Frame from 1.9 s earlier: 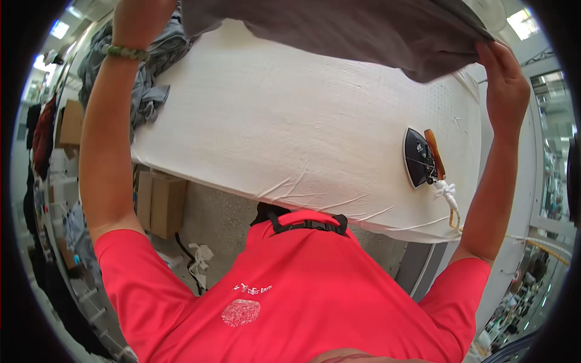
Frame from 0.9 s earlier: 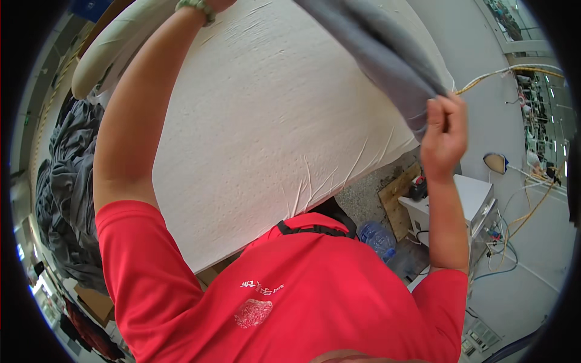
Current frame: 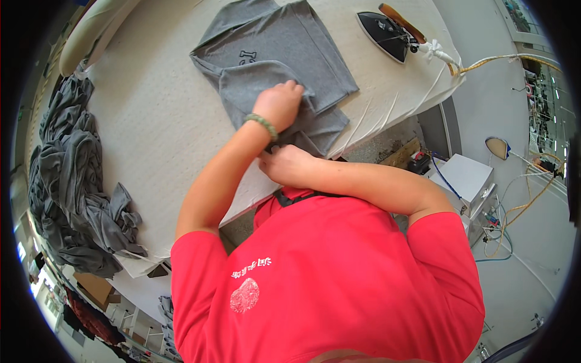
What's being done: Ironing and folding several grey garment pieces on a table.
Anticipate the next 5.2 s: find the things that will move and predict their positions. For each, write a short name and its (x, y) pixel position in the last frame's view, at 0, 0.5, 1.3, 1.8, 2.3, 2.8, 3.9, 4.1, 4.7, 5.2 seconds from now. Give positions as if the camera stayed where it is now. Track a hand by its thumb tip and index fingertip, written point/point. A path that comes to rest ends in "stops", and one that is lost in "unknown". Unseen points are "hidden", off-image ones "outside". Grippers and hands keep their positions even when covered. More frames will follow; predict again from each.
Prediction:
grey MERCI hoodie: (272, 62) (277, 78) (276, 71) (275, 70) (288, 63) (290, 63) (303, 46) (305, 44) (293, 68) (299, 75)
left hand: (297, 105)/(295, 92) (239, 178)/(244, 174) (250, 134)/(234, 127) (195, 15)/(182, 16) (295, 9)/(293, 6) (303, 16)/(299, 10) outside outside (290, 4)/(289, 1) (314, 38)/(306, 15)
right hand: (273, 170)/(269, 163) (352, 87)/(356, 81) (344, 91)/(352, 90) (355, 97)/(359, 93) (308, 17)/(313, 20) (309, 20)/(312, 20) (361, 109)/(365, 103) (363, 111)/(363, 103) (352, 97)/(353, 92) (302, 18)/(303, 23)

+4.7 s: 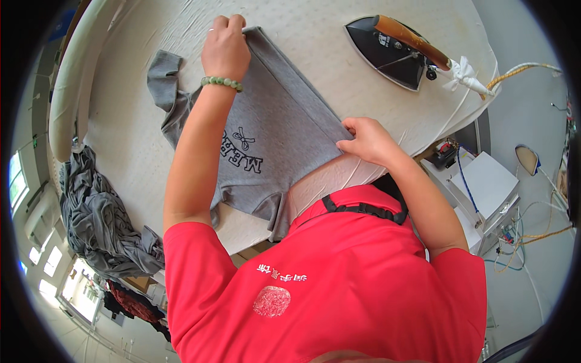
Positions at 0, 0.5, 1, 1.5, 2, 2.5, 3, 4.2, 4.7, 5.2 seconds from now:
grey MERCI hoodie: (263, 127) (270, 135) (279, 134) (278, 142) (251, 132) (253, 131) (260, 126) (252, 128) (263, 132) (239, 121)
left hand: (243, 32)/(241, 29) (281, 78)/(263, 50) (293, 70)/(263, 43) (289, 69)/(260, 47) (321, 116)/(302, 96) (336, 119)/(316, 99) (225, 115)/(214, 92) (261, 46)/(258, 35) (270, 70)/(258, 48) (291, 70)/(264, 44)
right hand: (341, 144)/(343, 133) (263, 49)/(268, 52) (333, 143)/(331, 139) (330, 135)/(330, 130) (329, 125)/(322, 114) (279, 85)/(262, 70) (276, 64)/(262, 45) (292, 83)/(274, 68) (266, 45)/(273, 36) (330, 132)/(331, 128)

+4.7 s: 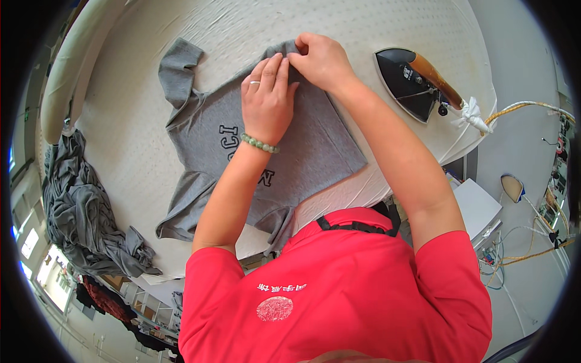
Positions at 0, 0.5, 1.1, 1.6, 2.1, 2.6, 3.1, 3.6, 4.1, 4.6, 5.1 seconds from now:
grey MERCI hoodie: (277, 145) (253, 131) (261, 145) (269, 155) (262, 140) (266, 147) (268, 154) (267, 151) stops
left hand: (294, 84)/(287, 59) (314, 87)/(292, 55) (353, 158)/(345, 133) (272, 221)/(256, 223) (255, 223)/(251, 226) (186, 205)/(173, 211) (258, 211)/(245, 209) (342, 157)/(338, 139) (342, 157)/(337, 138) (339, 152)/(335, 135) (345, 158)/(340, 138)
right hand: (291, 56)/(299, 48) (341, 153)/(342, 148) (319, 147)/(313, 122) (316, 151)/(314, 117) unknown

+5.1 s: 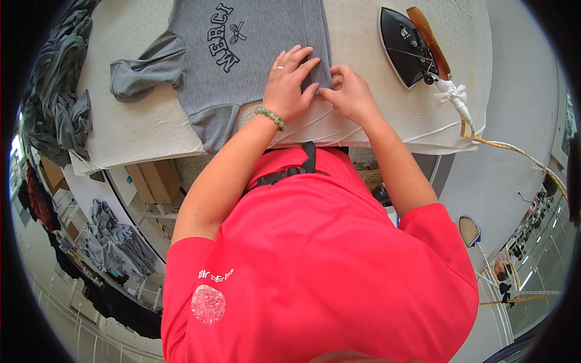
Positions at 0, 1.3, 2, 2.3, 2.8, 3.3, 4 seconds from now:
grey MERCI hoodie: (247, 44) (240, 42) (240, 42) (238, 42) (236, 40) (239, 37) (241, 40)
left hand: (314, 84)/(318, 61) (196, 116)/(188, 114) (182, 23)/(182, 30) (180, 30)/(168, 38) (172, 29)/(169, 31) (174, 23)/(184, 6) (171, 24)/(183, 4)
right hand: (320, 91)/(326, 83) outside outside outside (183, 1)/outside outside outside

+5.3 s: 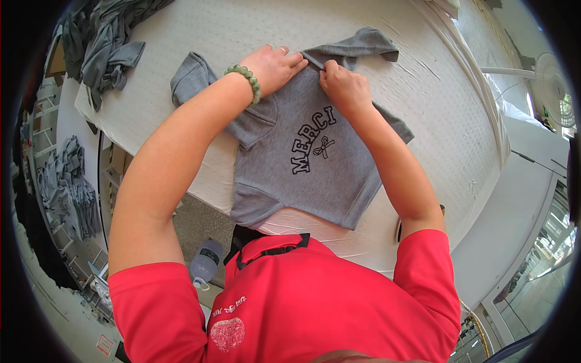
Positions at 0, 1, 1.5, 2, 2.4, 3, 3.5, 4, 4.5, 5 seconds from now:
grey MERCI hoodie: (316, 147) (322, 143) (317, 150) (317, 153) (300, 175) (293, 179) (311, 156) (311, 151) stops
black steam iron with wooden handle: (418, 222) (421, 216) (331, 81) (291, 87) (301, 107) stops
left hand: (285, 72)/(304, 61) (278, 67)/(300, 57) (278, 72)/(294, 61) (233, 180)/(229, 177) (246, 170)/(244, 173) (245, 171)/(238, 171) (255, 179)/(252, 174) (248, 177)/(246, 173) (249, 177)/(245, 171) (243, 173)/(238, 169)
right hand: (324, 70)/(333, 71) (431, 215)/(438, 218) (338, 64)/(358, 73) (289, 71)/(308, 66) (235, 124)/(227, 116) (247, 143)/(253, 138) (288, 188)/(292, 186) (283, 195)/(289, 190) (274, 197)/(277, 192) (276, 188)/(281, 184)

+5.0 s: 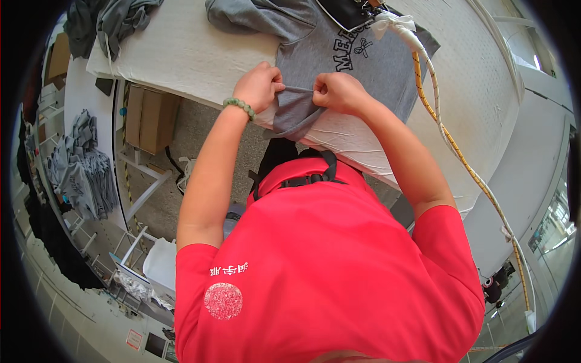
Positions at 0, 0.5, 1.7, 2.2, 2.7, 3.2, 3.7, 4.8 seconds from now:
grey MERCI hoodie: (352, 54) (354, 57) (349, 57) (347, 36) (359, 37) (367, 68) (351, 56) (360, 92)
black steam iron with wooden handle: (352, 13) (352, 13) outside (337, 71) (310, 68) (298, 76) (363, 77) (318, 74)
left hand: (282, 84)/(276, 81) (284, 83)/(277, 84) (282, 81)/(286, 41) (280, 83)/(285, 41) (288, 93)/(265, 75) (287, 138)/(284, 140) (282, 81)/(273, 82) (284, 134)/(284, 140)
right hand: (318, 95)/(322, 93) (290, 73)/(285, 49) outside (340, 69)/(349, 50) (301, 57)/(315, 49) (292, 75)/(296, 64) (369, 68)/(376, 55) (321, 67)/(334, 61)

